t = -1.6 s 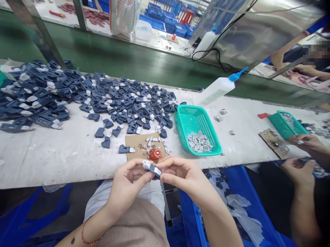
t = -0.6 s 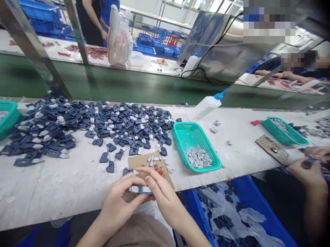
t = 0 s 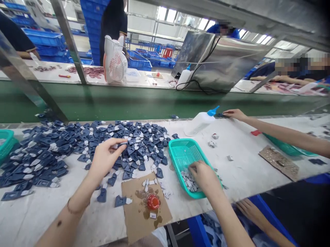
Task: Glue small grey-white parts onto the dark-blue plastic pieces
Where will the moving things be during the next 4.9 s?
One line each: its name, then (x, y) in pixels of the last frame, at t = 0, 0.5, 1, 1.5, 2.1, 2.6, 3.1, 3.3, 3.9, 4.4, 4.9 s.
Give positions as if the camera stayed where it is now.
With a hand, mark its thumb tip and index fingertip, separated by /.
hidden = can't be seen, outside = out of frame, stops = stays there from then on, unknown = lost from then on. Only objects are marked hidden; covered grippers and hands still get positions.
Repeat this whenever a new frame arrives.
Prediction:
dark-blue plastic piece with white tip: (123, 143) (122, 126) (122, 113) stops
dark-blue plastic piece with white tip: (174, 117) (174, 117) (172, 116) (169, 124) (133, 217) (137, 223) (140, 215) (141, 213) (143, 207) (143, 207) (142, 210)
small grey-white part: hidden hidden hidden hidden (183, 165) (152, 203) (151, 201) (151, 203) (141, 216) (137, 219) (136, 223)
left hand: (126, 144)/(128, 142) (150, 111)/(148, 109) (171, 117)/(169, 115) (168, 125)/(163, 123) (135, 220)/(134, 203) (137, 230)/(136, 214) (137, 221)/(136, 217) (138, 220)/(137, 215) (138, 219)/(135, 213) (137, 219)/(134, 214) (136, 224)/(132, 221)
right hand: (191, 167)/(189, 170) (194, 167)/(191, 169) (190, 161)/(187, 164) (188, 162)/(184, 164) (184, 166)/(183, 167) (154, 203)/(153, 211) (154, 202)/(155, 212) (154, 202)/(154, 212) (141, 218)/(141, 217) (139, 221)/(137, 218) (132, 212)/(123, 211)

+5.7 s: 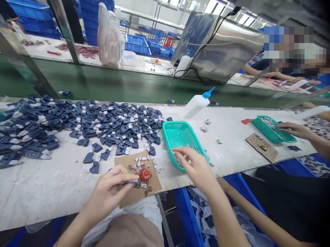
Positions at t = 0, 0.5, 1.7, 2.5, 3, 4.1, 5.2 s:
dark-blue plastic piece with white tip: (131, 182) (108, 116) (99, 97) stops
dark-blue plastic piece with white tip: (170, 102) (170, 102) (165, 97) (129, 153) (115, 179) (125, 182) (130, 181)
left hand: (131, 182)/(140, 178) (123, 113)/(122, 112) (161, 100)/(161, 97) (127, 153)/(121, 149) (116, 176)/(114, 172) (128, 186)/(128, 178) (136, 185)/(133, 178)
right hand: (175, 153)/(169, 152) (183, 151)/(175, 152) (185, 145)/(179, 145) (182, 144)/(180, 142) (180, 145)/(176, 143) (145, 173)/(141, 175) (144, 176)/(144, 175)

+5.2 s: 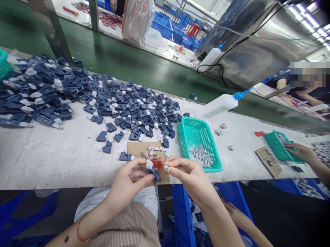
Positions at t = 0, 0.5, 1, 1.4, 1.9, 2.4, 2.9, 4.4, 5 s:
dark-blue plastic piece with white tip: (153, 170) (156, 177) (161, 188) (159, 184) (182, 176) (155, 82) hidden (87, 67) (87, 67)
dark-blue plastic piece with white tip: (193, 97) (193, 97) (193, 97) (193, 97) (193, 97) (193, 97) (193, 97) (142, 166) (151, 174)
small grey-white part: (166, 167) (161, 178) (165, 186) (162, 182) hidden hidden hidden hidden hidden
left hand: (156, 175)/(151, 167) (159, 181)/(152, 172) (161, 186)/(156, 181) (162, 187)/(162, 176) (165, 179)/(180, 179) (157, 86)/(156, 85) (161, 82)/(163, 77) (146, 169)/(145, 163) (153, 177)/(151, 170)
right hand: (167, 168)/(166, 166) (161, 179)/(159, 175) (169, 173)/(152, 168) (163, 171)/(147, 164) (179, 163)/(158, 157) (198, 150)/(194, 151) (199, 148)/(194, 146) (164, 163)/(161, 170) (163, 163)/(159, 169)

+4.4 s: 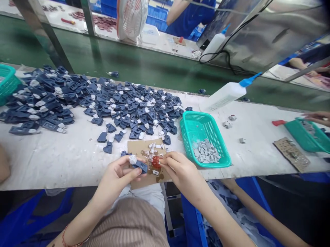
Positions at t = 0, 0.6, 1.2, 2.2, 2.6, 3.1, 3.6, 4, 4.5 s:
dark-blue plastic piece with white tip: (139, 164) (149, 170) (156, 168) (156, 179) (154, 175) (152, 175) (131, 85) (120, 79) (109, 73)
dark-blue plastic piece with white tip: (202, 91) (202, 91) (202, 91) (202, 91) (202, 91) (202, 91) (202, 91) (202, 91) (227, 43)
small grey-white part: (160, 159) (158, 161) (162, 173) (163, 190) (162, 185) (170, 180) hidden hidden hidden
left hand: (143, 166)/(143, 160) (152, 174)/(150, 167) (158, 178)/(155, 166) (159, 191)/(157, 182) (161, 187)/(158, 181) (168, 182)/(174, 176) (149, 82)/(147, 80) (149, 70)/(146, 70) (163, 79)/(161, 77)
right hand: (163, 160)/(161, 167) (162, 160)/(159, 166) (163, 174)/(160, 171) (171, 174)/(154, 169) (165, 171)/(143, 166) (174, 163)/(156, 155) (199, 146)/(191, 145) (201, 145)/(197, 145) (205, 137)/(200, 141)

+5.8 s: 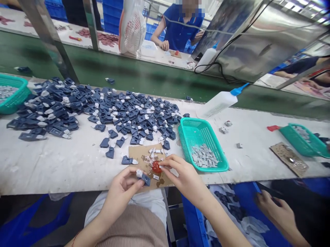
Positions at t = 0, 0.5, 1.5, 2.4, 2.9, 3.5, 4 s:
dark-blue plastic piece with white tip: (143, 178) (144, 177) (154, 175) (161, 182) (165, 182) (145, 85) hidden
small grey-white part: (160, 165) (159, 165) (167, 171) (166, 183) (166, 181) hidden hidden
left hand: (144, 178)/(142, 174) (146, 178)/(144, 174) (158, 177)/(153, 172) (161, 182)/(157, 178) (163, 182)/(165, 176) (146, 91)/(145, 90) (135, 82)/(133, 80)
right hand: (164, 166)/(159, 167) (162, 165)/(159, 168) (168, 171)/(167, 167) (171, 172)/(158, 168) (169, 167)/(153, 163) (209, 154)/(199, 149) (200, 147)/(196, 147)

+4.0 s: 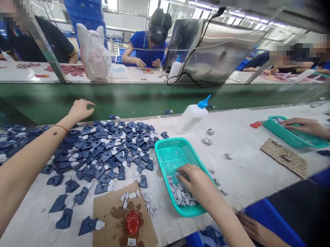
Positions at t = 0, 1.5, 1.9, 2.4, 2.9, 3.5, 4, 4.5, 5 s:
dark-blue plastic piece with white tip: (113, 117) (84, 236) (102, 246) (104, 244) (106, 242) (113, 245) outside (105, 234) (78, 109)
small grey-white part: hidden hidden (137, 207) (123, 229) (123, 224) outside outside (100, 246) hidden
left hand: (97, 111)/(98, 108) outside/(90, 224) outside/(97, 244) outside/(97, 242) outside/(100, 241) outside/(103, 242) outside outside/(102, 240) (85, 105)/(85, 106)
right hand: (180, 173)/(176, 173) (175, 170)/(172, 168) (145, 210)/(144, 203) (124, 229)/(122, 233) (123, 225)/(123, 233) outside outside (100, 237)/(106, 224) (195, 126)/(226, 117)

